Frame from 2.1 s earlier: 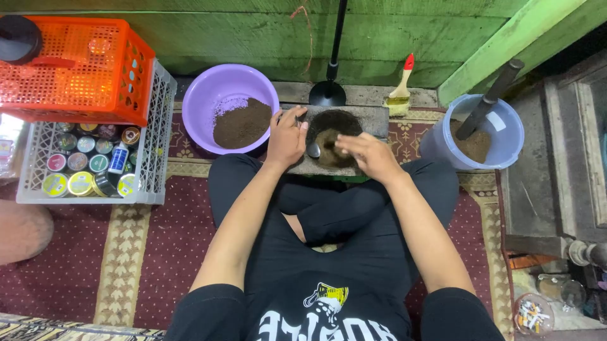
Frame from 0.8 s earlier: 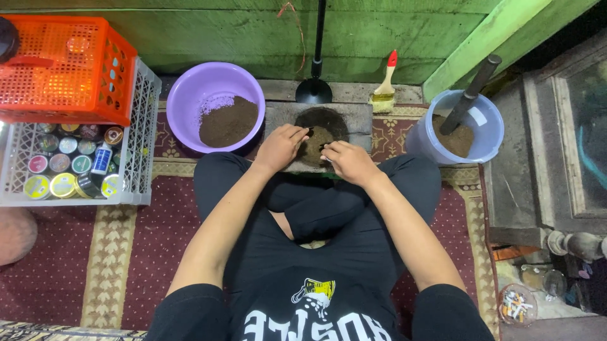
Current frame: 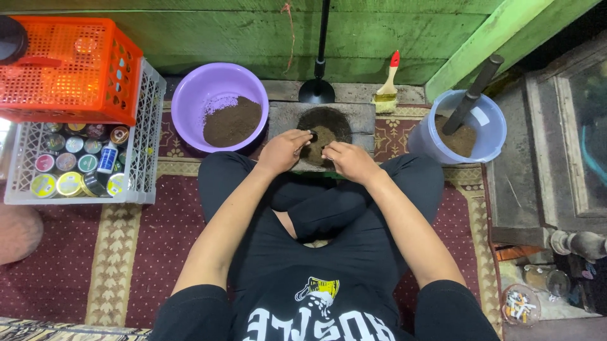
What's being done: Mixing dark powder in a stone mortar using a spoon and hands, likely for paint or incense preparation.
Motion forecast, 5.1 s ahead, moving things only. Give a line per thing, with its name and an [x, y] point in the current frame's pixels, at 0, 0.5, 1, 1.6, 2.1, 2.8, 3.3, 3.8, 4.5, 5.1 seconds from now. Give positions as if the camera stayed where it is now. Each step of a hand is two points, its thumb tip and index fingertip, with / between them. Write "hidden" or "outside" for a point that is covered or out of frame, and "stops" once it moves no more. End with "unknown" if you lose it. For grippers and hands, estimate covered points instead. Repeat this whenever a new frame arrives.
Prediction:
metal spoon: [325, 149] [327, 141] [329, 147] hidden hidden [319, 159] [321, 158] [319, 161] [318, 156] [322, 156]
right hand: [334, 156]/[328, 158] [339, 150]/[331, 150] [335, 148]/[333, 149] [331, 147]/[332, 148] [324, 155]/[326, 154] [321, 160]/[325, 161] [327, 158]/[326, 160] [324, 161]/[325, 164] [329, 158]/[323, 162] [336, 158]/[328, 160]

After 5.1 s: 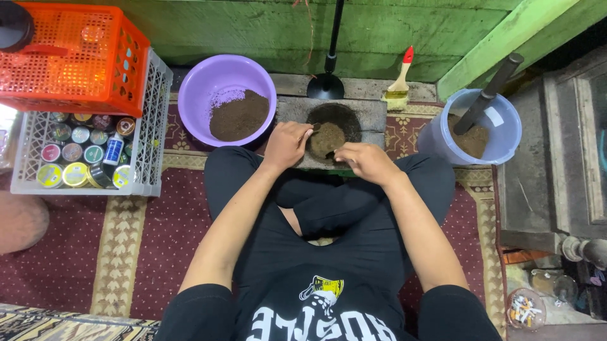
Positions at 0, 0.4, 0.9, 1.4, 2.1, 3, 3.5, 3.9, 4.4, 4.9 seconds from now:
metal spoon: [315, 128] [318, 135] [318, 134] [320, 140] [321, 148] [320, 145] [319, 132] stops
metal spoon: [331, 155] [339, 134] [338, 132] [343, 135] [348, 143] [342, 147] [335, 149] stops
left hand: [311, 132]/[313, 129] [315, 138]/[316, 137] [315, 137]/[316, 134] [316, 141]/[317, 139] [318, 146]/[319, 144] [318, 144]/[317, 144] [314, 137]/[316, 134] stops
right hand: [346, 158]/[337, 160] [346, 143]/[342, 141] [342, 142]/[340, 139] [348, 146]/[345, 140] [357, 136]/[358, 131] [363, 157]/[361, 142] [357, 152]/[353, 145] stops

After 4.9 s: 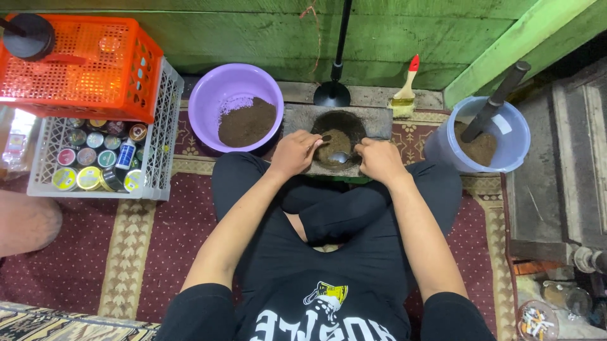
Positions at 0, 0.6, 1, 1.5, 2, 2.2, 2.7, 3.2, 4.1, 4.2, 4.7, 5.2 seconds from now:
metal spoon: [324, 138] [325, 138] [324, 136] [322, 136] [320, 129] [318, 126] [225, 110] [212, 109] hidden hidden hidden hidden
metal spoon: [342, 157] [336, 157] [334, 157] [339, 148] [342, 141] [341, 139] [303, 107] [237, 90] [351, 135] stops
left hand: [320, 143]/[321, 139] [321, 142]/[321, 139] [320, 141]/[320, 137] [318, 135]/[318, 133] [316, 124]/[318, 123] [312, 121]/[314, 120] [215, 122]/[216, 111] [207, 124]/[205, 113] [320, 119]/[320, 116] [320, 120]/[320, 117] [325, 115]/[322, 116] [321, 123]/[319, 121]
right hand: [366, 159]/[361, 155] [358, 160]/[354, 154] [357, 156]/[358, 161] [358, 148]/[358, 146] [361, 144]/[362, 142] [360, 143]/[363, 141] [320, 110]/[326, 110] [269, 104]/[260, 92] [358, 135]/[359, 134] [356, 136]/[359, 135] [356, 133]/[360, 132] [359, 140]/[359, 135]

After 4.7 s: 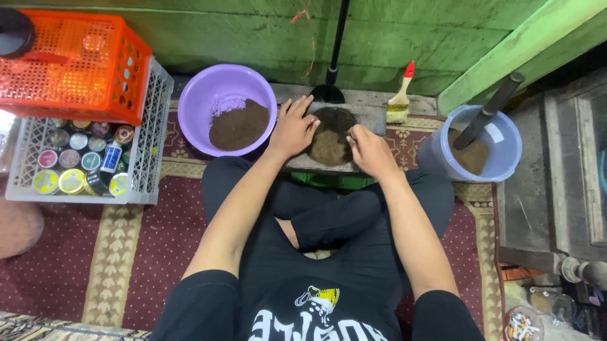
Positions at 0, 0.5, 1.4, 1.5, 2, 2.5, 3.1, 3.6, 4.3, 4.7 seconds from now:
metal spoon: [344, 137] [342, 140] [347, 147] [347, 144] [340, 153] stops
right hand: [350, 141]/[354, 140] [353, 148]/[353, 143] [358, 132]/[362, 126] [360, 129]/[359, 126] [351, 128]/[355, 123] [348, 128]/[352, 123] [343, 130]/[351, 126] [341, 133]/[346, 129] [344, 131]/[347, 126] [347, 128]/[354, 132]

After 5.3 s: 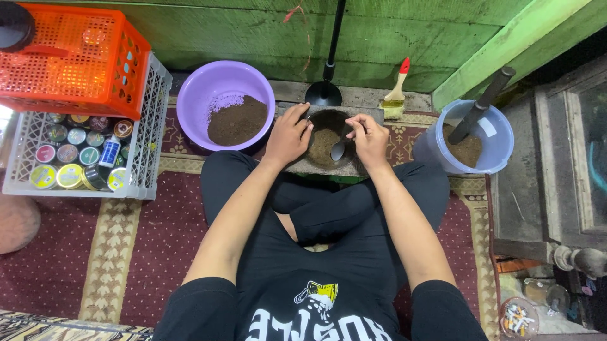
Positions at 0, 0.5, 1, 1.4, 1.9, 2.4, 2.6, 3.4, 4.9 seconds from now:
metal spoon: [339, 149] [337, 151] [341, 155] [339, 139] [336, 134] [335, 139] [330, 141] [331, 147] [325, 163]
left hand: [311, 125]/[308, 126] [312, 126]/[310, 123] [312, 136]/[311, 133] [309, 142]/[314, 137] [312, 148]/[315, 146] [309, 149]/[312, 147] [307, 144]/[308, 145] [306, 140]/[310, 137] [307, 139]/[309, 135]
right hand: [350, 120]/[352, 123] [335, 132]/[341, 126] [349, 152]/[344, 148] [345, 154]/[341, 146] [344, 150]/[339, 139] [344, 152]/[337, 142] [338, 156]/[333, 146] [339, 156]/[335, 150] [337, 171]/[328, 170]

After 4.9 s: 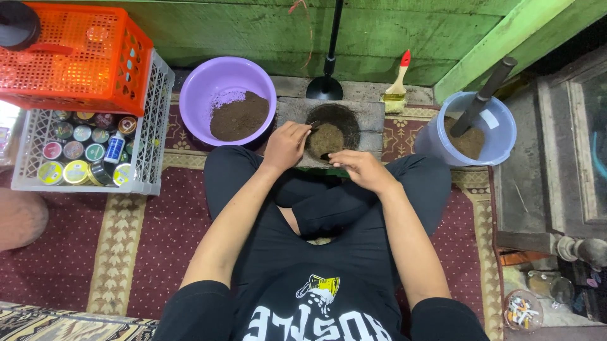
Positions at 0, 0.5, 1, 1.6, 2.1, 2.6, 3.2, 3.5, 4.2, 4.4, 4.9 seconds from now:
metal spoon: [326, 156] [337, 145] [338, 146] [336, 150] [328, 151] [319, 152] [319, 154] [332, 154] [342, 145] stops
right hand: [338, 164]/[329, 163] [339, 157]/[332, 152] [340, 156]/[333, 153] [338, 158]/[334, 159] [336, 160]/[332, 161] [328, 159]/[321, 156] [327, 162]/[322, 163] [343, 155]/[335, 157] [344, 146]/[344, 148] [352, 138]/[351, 144] [356, 137]/[356, 138]

